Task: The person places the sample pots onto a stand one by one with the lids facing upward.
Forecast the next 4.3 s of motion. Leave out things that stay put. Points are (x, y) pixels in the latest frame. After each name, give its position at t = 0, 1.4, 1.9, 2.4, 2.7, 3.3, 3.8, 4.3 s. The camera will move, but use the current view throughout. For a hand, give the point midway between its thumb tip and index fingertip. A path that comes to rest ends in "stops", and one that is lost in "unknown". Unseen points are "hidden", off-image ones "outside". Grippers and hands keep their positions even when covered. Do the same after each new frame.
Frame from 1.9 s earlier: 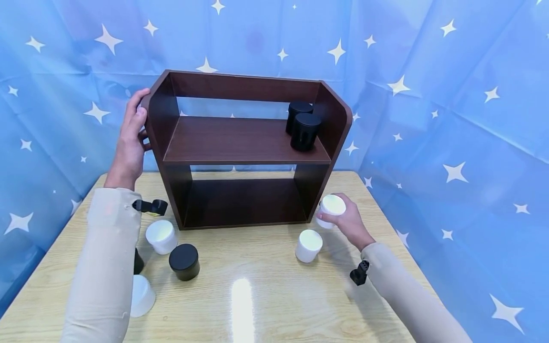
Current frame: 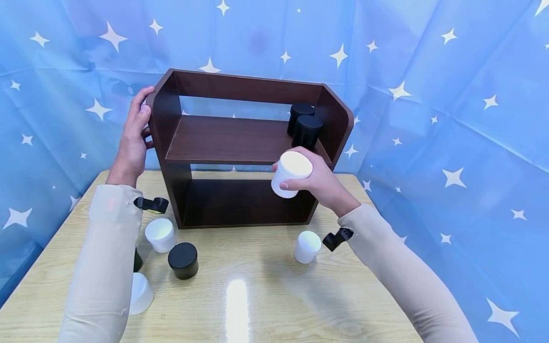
white sample pot: (291, 174) (268, 125) (269, 120) stops
right hand: (286, 171) (272, 114) (274, 112) (271, 110) (273, 110) (275, 110) (275, 107) (274, 98)

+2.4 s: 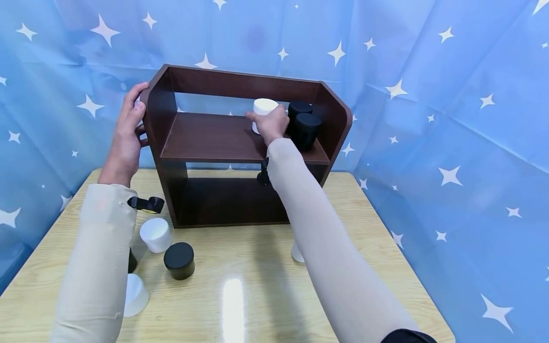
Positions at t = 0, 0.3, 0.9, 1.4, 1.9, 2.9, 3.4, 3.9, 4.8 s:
left hand: (151, 93) (151, 93) (151, 93) (152, 93) (152, 94) (153, 94) (156, 89) (161, 86) (161, 87)
right hand: (269, 108) (271, 107) (273, 108) (273, 104) (272, 95) (269, 80) (272, 116) (310, 163) (325, 204)

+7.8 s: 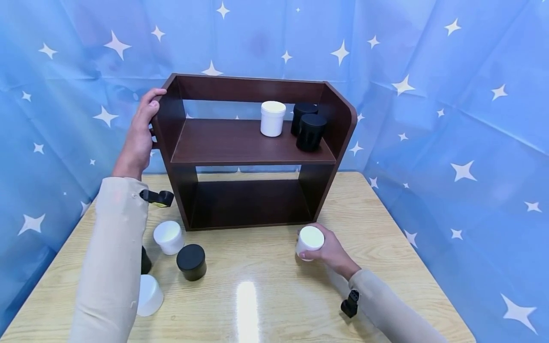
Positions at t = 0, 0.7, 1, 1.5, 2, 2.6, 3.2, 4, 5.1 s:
white sample pot: (310, 243) (303, 235) (299, 235) (294, 228) (294, 209) (292, 173) (281, 148) (273, 137) (273, 132)
right hand: (307, 243) (300, 237) (297, 237) (291, 230) (291, 210) (288, 170) (280, 141) (275, 130) (278, 124)

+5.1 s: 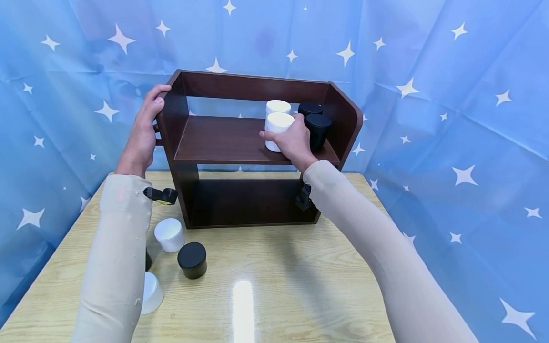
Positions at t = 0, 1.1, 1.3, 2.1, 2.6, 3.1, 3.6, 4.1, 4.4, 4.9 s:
right hand: (283, 123) (283, 123) (283, 120) (286, 111) (298, 104) (318, 99) (346, 93) (370, 91) (366, 99) (362, 101)

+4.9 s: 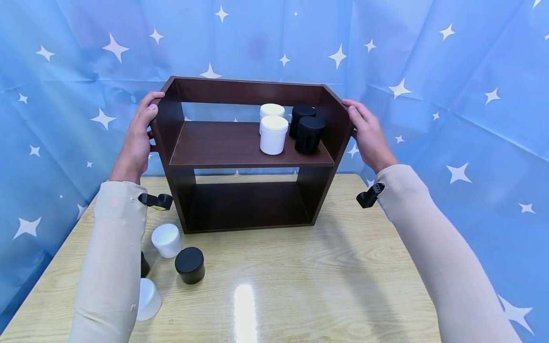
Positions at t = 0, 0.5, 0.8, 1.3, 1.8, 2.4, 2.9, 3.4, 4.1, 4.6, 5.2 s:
left hand: (165, 98) (166, 98) (165, 98) (165, 97) (157, 103) (135, 133) (116, 161) (112, 206) (139, 251) (143, 260) (148, 258)

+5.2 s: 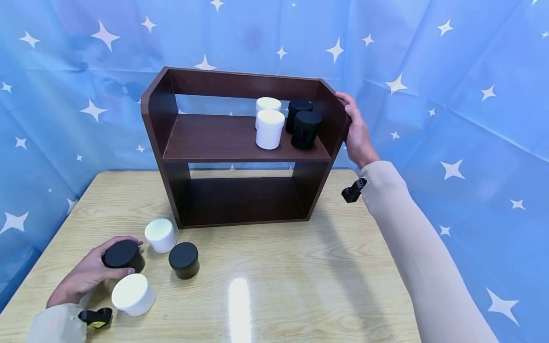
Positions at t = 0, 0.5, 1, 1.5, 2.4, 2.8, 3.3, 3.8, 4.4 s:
black sample pot: (124, 257) (119, 256) (116, 245) (127, 228) (168, 187) (185, 167) (206, 130) (218, 116) (235, 117)
left hand: (141, 254) (138, 250) (137, 238) (144, 220) (185, 173) (204, 152) (222, 116) (233, 104) (247, 108)

